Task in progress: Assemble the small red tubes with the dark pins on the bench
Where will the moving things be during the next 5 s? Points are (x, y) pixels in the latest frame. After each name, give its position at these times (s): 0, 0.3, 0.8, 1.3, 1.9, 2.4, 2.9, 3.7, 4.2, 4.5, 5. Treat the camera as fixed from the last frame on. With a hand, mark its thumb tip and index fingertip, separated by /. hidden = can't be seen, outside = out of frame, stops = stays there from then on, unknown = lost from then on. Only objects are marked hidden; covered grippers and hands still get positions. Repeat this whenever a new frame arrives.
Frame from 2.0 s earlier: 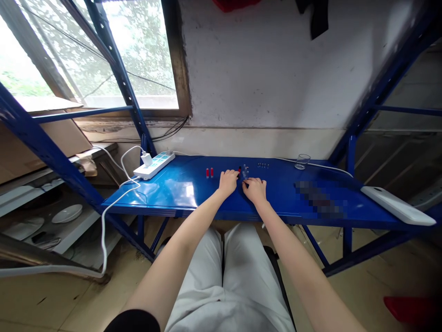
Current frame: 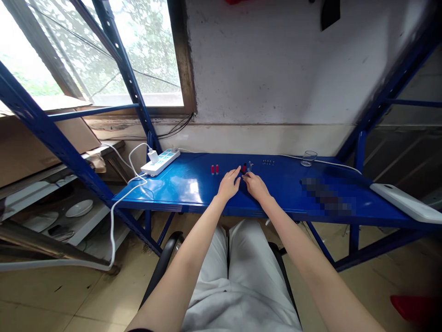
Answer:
small black tube: (240, 172) (240, 173) (238, 174) (241, 172) (228, 166) (222, 169) stops
left hand: (239, 178)/(242, 167) (238, 176)/(241, 167) (236, 174)/(238, 171) (239, 172)/(241, 170) (223, 163)/(229, 164) (219, 168)/(224, 166) (219, 166)/(223, 166) (219, 168)/(224, 166) (242, 176)/(247, 163) (242, 173)/(246, 167) (238, 170)/(240, 171)
right hand: (246, 179)/(241, 177) (244, 179)/(239, 177) (243, 180)/(239, 179) (244, 181)/(239, 179) (243, 180)/(240, 177) (243, 180)/(240, 178) (243, 180)/(241, 178) (245, 179)/(241, 177) (253, 178)/(250, 176) (250, 179)/(248, 176) (247, 177)/(246, 174)

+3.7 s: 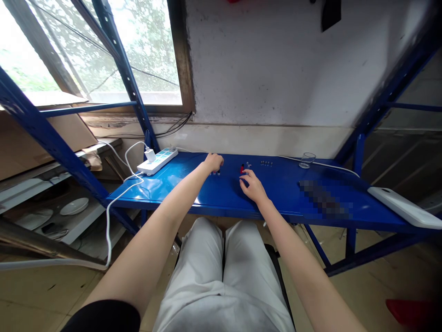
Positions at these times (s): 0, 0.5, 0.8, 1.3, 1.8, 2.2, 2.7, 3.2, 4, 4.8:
small red tube: (242, 169) (241, 170) (240, 170) (239, 171) (232, 174) (229, 172) (228, 172) (227, 170) (235, 170) (238, 168)
left hand: (216, 168)/(222, 166) (239, 176)/(245, 164) (240, 174)/(244, 168) (236, 171)/(237, 172) (228, 175)/(228, 175) (225, 173)/(225, 174) (224, 173)/(224, 173) (225, 172)/(225, 168) (231, 172)/(234, 166) (237, 168)/(239, 167)
right hand: (242, 180)/(238, 178) (250, 179)/(248, 177) (247, 180)/(245, 177) (244, 178)/(244, 175) (244, 178)/(242, 175) (239, 180)/(237, 181) (238, 181)/(235, 181) (237, 182)/(233, 181) (239, 179)/(234, 175) (240, 177)/(235, 173)

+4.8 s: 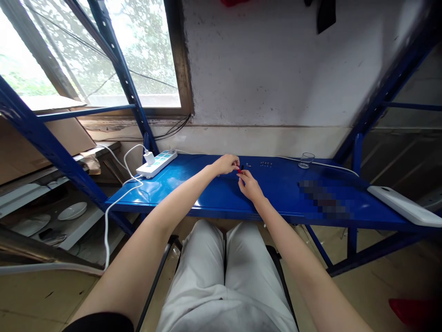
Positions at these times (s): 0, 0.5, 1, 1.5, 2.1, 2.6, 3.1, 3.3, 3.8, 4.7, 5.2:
small red tube: (238, 170) (228, 170) (224, 170) stops
small black tube: (242, 168) (242, 168) (242, 168) (242, 168) (242, 168) (242, 168) (241, 169) (241, 169) (230, 174) (226, 174) (226, 172)
left hand: (237, 169)/(239, 168) (225, 168)/(229, 168) (220, 168)/(225, 169) (220, 169)/(225, 169) (231, 166)/(234, 163) (242, 175)/(245, 162) (241, 171)/(243, 168) (240, 171)/(241, 171) (232, 176)/(230, 175) (226, 174)/(225, 173) (223, 173)/(223, 172)
right hand: (240, 179)/(235, 174) (241, 179)/(236, 179) (241, 179)/(236, 179) (241, 179)/(236, 179) (248, 177)/(243, 177) (255, 176)/(249, 178) (252, 178)/(247, 178) (249, 179)/(245, 176) (241, 176)/(242, 173) (238, 178)/(235, 180) (238, 178)/(235, 181)

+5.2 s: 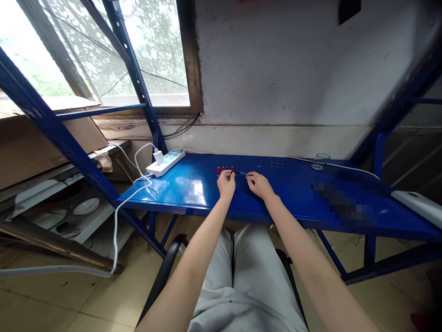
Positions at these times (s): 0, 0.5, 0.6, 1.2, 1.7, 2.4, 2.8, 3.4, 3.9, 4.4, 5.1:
small black tube: (236, 172) (240, 172) (241, 172) (246, 175) (248, 174) (237, 171) (238, 171) (238, 171) (238, 171) (237, 171) (243, 172)
left hand: (233, 173)/(232, 172) (241, 177)/(239, 166) (242, 178)/(241, 166) (243, 177)/(243, 174) (236, 172)/(236, 169) (225, 171)/(228, 172) (230, 171)/(234, 178) (228, 171)/(232, 178) (223, 171)/(228, 177) (224, 170)/(229, 177) (239, 172)/(237, 170)
right hand: (249, 178)/(245, 182) (249, 177)/(244, 179) (249, 177)/(245, 179) (250, 180)/(248, 173) (246, 176)/(247, 174) (237, 176)/(238, 176) (250, 178)/(248, 179) (249, 180)/(247, 183) (241, 179)/(241, 178) (236, 176)/(239, 175) (243, 174)/(243, 173)

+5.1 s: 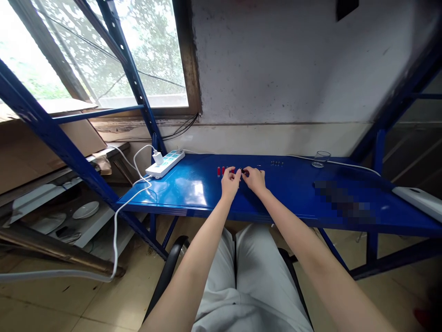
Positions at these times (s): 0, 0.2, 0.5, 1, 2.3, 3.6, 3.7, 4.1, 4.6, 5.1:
small black tube: (243, 172) (245, 174) (252, 174) (250, 176) (245, 176) (252, 174) (256, 171) (256, 168) stops
left hand: (240, 172)/(237, 170) (244, 175)/(243, 172) (243, 175)/(244, 173) (247, 176)/(247, 174) (237, 170)/(239, 181) (239, 173)/(241, 173) (238, 173)/(240, 174) (239, 174)/(242, 176) (238, 174)/(242, 176) (223, 170)/(226, 173)
right hand: (243, 174)/(243, 173) (247, 176)/(245, 175) (258, 171)/(254, 169) (256, 170)/(252, 179) (257, 170)/(255, 181) (248, 173)/(250, 177) (251, 170)/(253, 174) (253, 170)/(255, 171) (257, 171)/(258, 171) (261, 172)/(263, 173)

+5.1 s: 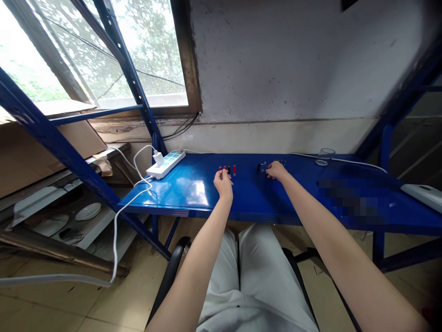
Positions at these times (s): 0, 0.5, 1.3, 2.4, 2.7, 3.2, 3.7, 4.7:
small red tube: (234, 170) (234, 170) (234, 170) (249, 172) (251, 174) (253, 174) (247, 172) (248, 176)
left hand: (224, 169)/(228, 173) (224, 169)/(227, 173) (224, 169)/(228, 174) (242, 172)/(242, 172) (246, 173)/(245, 175) (248, 173)/(248, 175) (239, 169)/(241, 176) (244, 172)/(244, 174)
right hand: (263, 171)/(265, 171) (235, 178)/(237, 171) (233, 175)/(235, 173) (258, 170)/(252, 169) (257, 170)/(254, 178) (257, 169)/(254, 178) (256, 170)/(252, 176) (247, 176)/(246, 176)

